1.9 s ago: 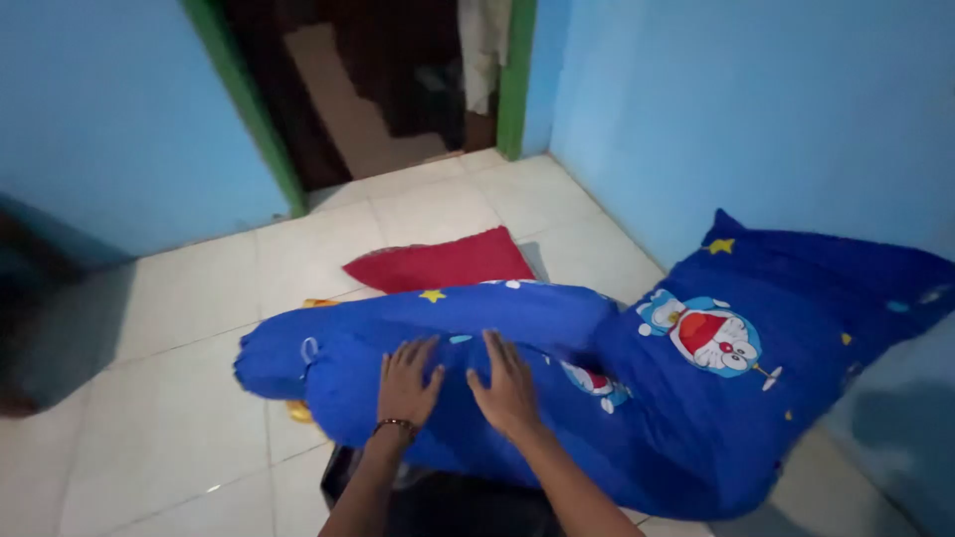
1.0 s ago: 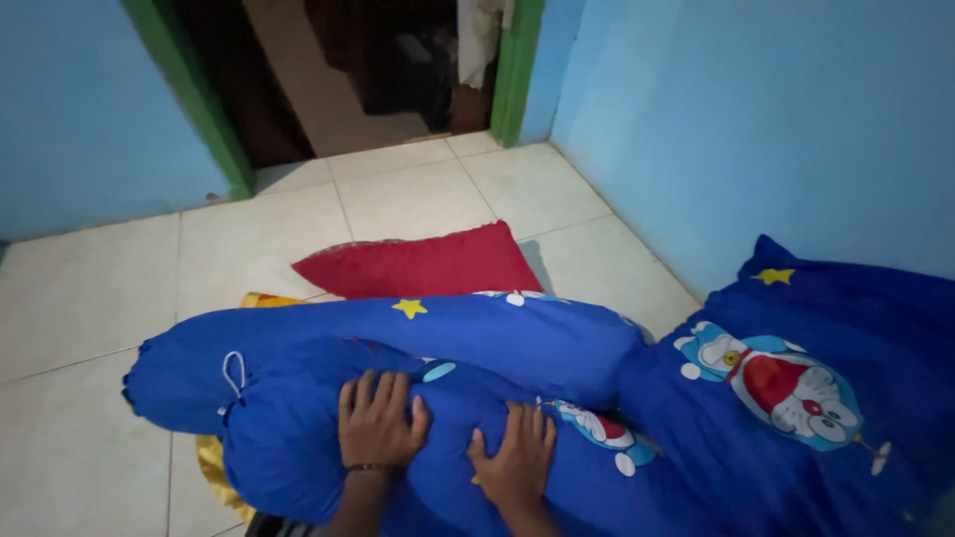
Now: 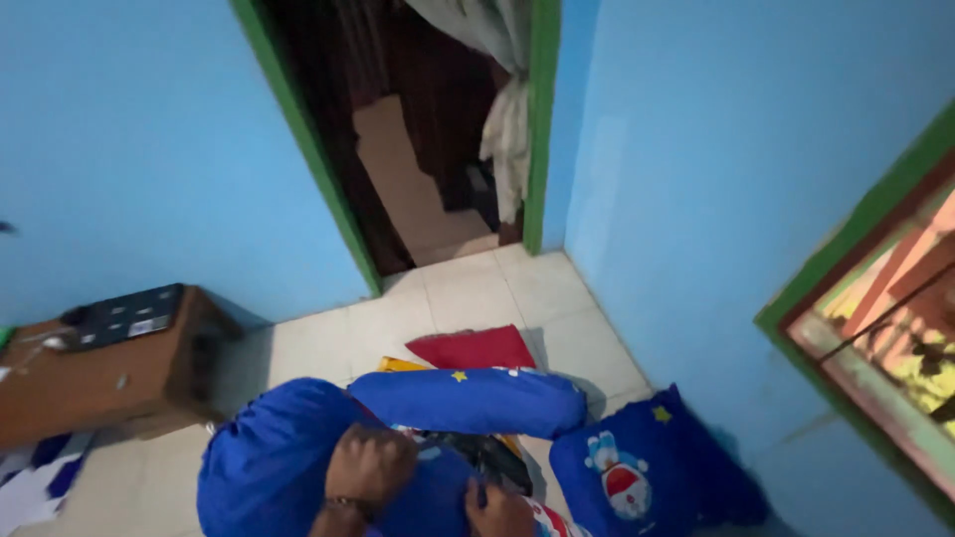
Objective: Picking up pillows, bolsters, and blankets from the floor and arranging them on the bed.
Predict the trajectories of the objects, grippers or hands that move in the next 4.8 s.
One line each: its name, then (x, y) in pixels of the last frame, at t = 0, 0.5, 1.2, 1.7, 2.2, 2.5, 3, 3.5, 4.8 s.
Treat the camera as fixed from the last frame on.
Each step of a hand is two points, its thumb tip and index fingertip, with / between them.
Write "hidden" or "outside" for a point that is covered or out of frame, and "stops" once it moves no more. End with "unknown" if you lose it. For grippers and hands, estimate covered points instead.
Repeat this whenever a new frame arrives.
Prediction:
blue Doraemon bolster: (406, 489) (368, 395) (135, 373) outside outside outside outside outside hidden
left hand: (412, 443)/(399, 456) (290, 327)/(282, 361) (88, 357)/(59, 356) outside outside outside outside outside unknown
right hand: (476, 481)/(491, 464) (386, 335)/(404, 343) (110, 331)/(138, 337) outside outside outside outside outside unknown

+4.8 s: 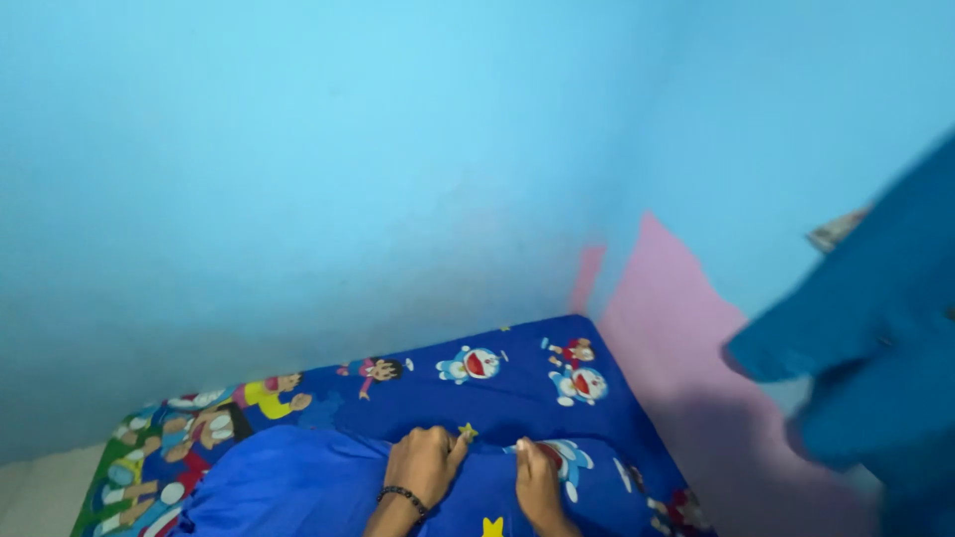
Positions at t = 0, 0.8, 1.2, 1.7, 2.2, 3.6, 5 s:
blue Doraemon bolster: (448, 492) (400, 376) (404, 364) (395, 350) (395, 350) hidden hidden
left hand: (468, 435)/(449, 459) (383, 357)/(376, 374) (393, 393)/(382, 359) (376, 375)/(364, 351) (341, 357)/(321, 332) unknown
right hand: (519, 444)/(518, 440) (424, 355)/(432, 362) (425, 370)/(426, 344) (421, 367)/(424, 342) (389, 343)/(392, 313) outside outside

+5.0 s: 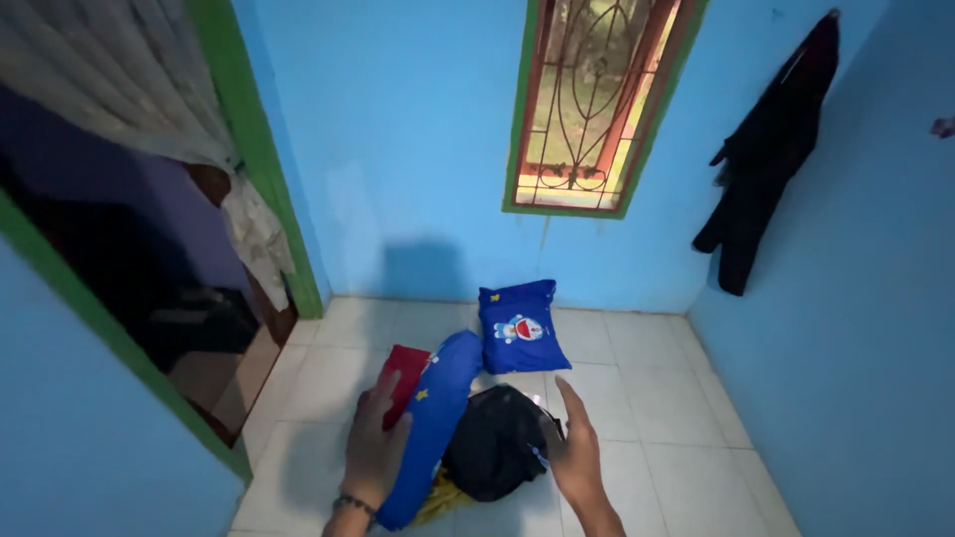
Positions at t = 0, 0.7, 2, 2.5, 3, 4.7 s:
blue Doraemon bolster: (430, 424) (430, 424) (430, 424) (430, 424) (481, 403) (556, 276)
left hand: (407, 419)/(394, 376) (412, 269)/(399, 236) (452, 229)/(449, 214) (463, 329)/(458, 319) (475, 384)/(461, 375) (510, 279)/(512, 273)
right hand: (546, 423)/(563, 378) (497, 264)/(512, 237) (474, 225)/(491, 210) (479, 320)/(490, 308) (490, 373)/(503, 359) (560, 344)/(589, 341)

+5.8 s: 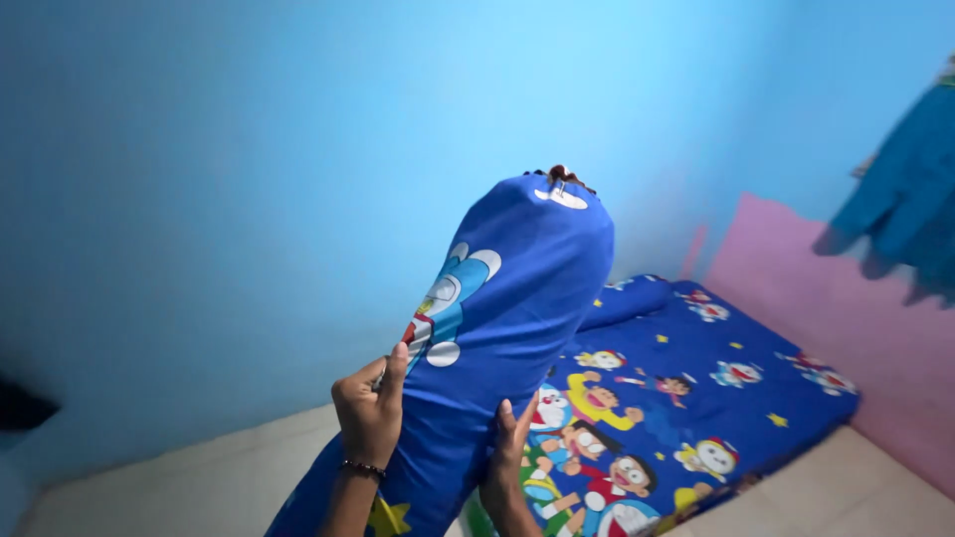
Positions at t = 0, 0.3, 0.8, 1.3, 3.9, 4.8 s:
blue Doraemon bolster: (455, 395) (493, 369) (587, 344) (745, 318) (615, 256) (569, 293)
left hand: (398, 347)/(381, 393) (449, 308)/(428, 346) (561, 272)/(540, 303) (717, 253)/(702, 278) (610, 249)/(607, 254) (556, 320)/(546, 299)
right hand: (507, 403)/(533, 383) (543, 383)/(575, 381) (636, 368)/(654, 371) (783, 340)/(800, 342) unknown

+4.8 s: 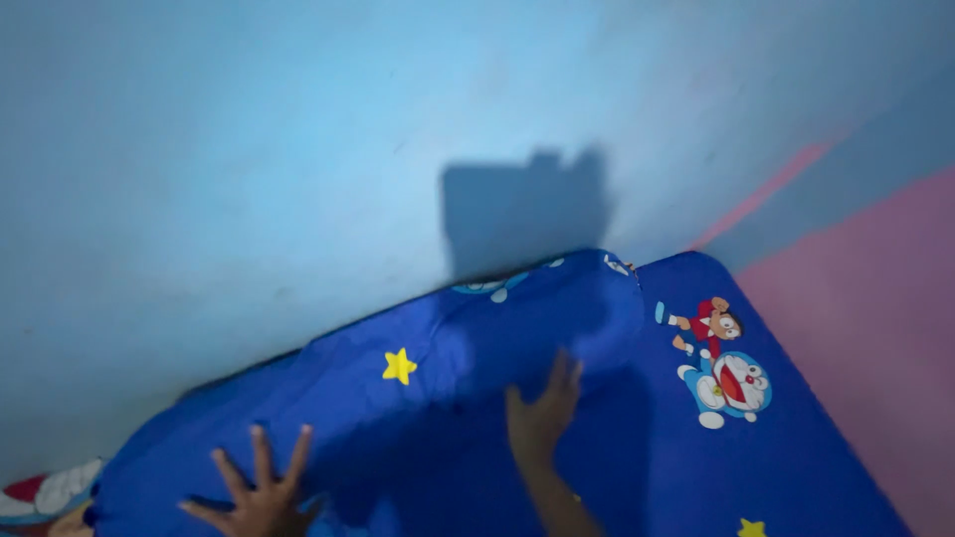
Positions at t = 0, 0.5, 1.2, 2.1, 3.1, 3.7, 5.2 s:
blue Doraemon bolster: (395, 403) (399, 391) (412, 365) (433, 390) (439, 386) outside hidden
left hand: (328, 499)/(312, 428) (342, 422)/(287, 372) (261, 404)/(188, 385) (183, 464)/(119, 508) (306, 396)/(250, 360) unknown
right hand: (507, 390)/(560, 353) (430, 367)/(458, 308) (564, 300)/(603, 267) (594, 293)/(623, 263) (515, 314)/(542, 265) outside unknown

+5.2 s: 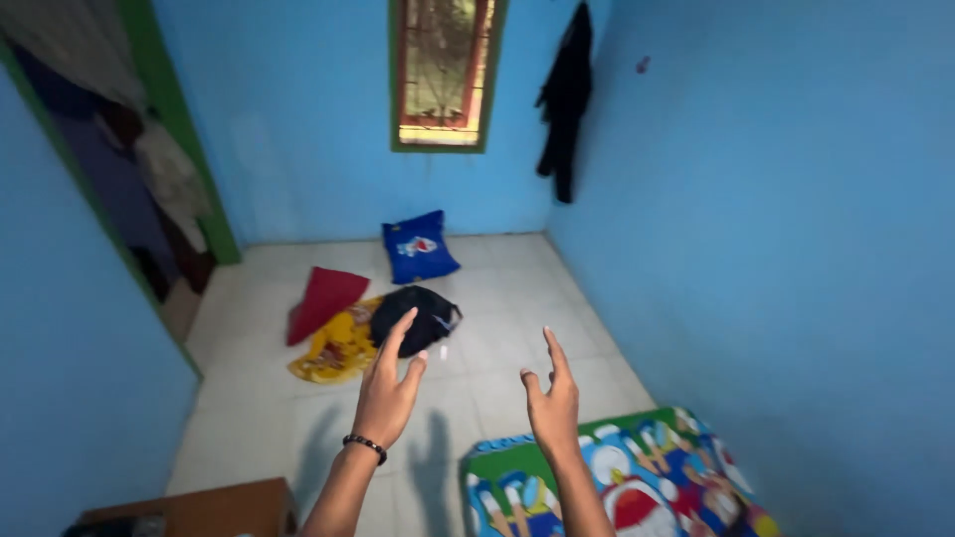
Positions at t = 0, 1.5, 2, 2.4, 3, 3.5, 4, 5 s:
blue Doraemon pillow: (419, 248) (419, 248) (419, 248) (419, 248) (419, 248) (419, 248) (419, 248) (447, 226)
left hand: (425, 358)/(412, 312) (397, 175)/(390, 165) (418, 145)/(414, 139) (441, 143)/(435, 137) (442, 148)/(429, 142) (440, 175)/(426, 171) (446, 215)/(433, 211) (441, 228)/(441, 224)
right hand: (526, 372)/(550, 328) (448, 181)/(454, 161) (453, 159)/(459, 142) (464, 146)/(470, 132) (460, 142)/(463, 130) (450, 168)/(449, 157) (450, 199)/(449, 190) (455, 223)/(452, 222)

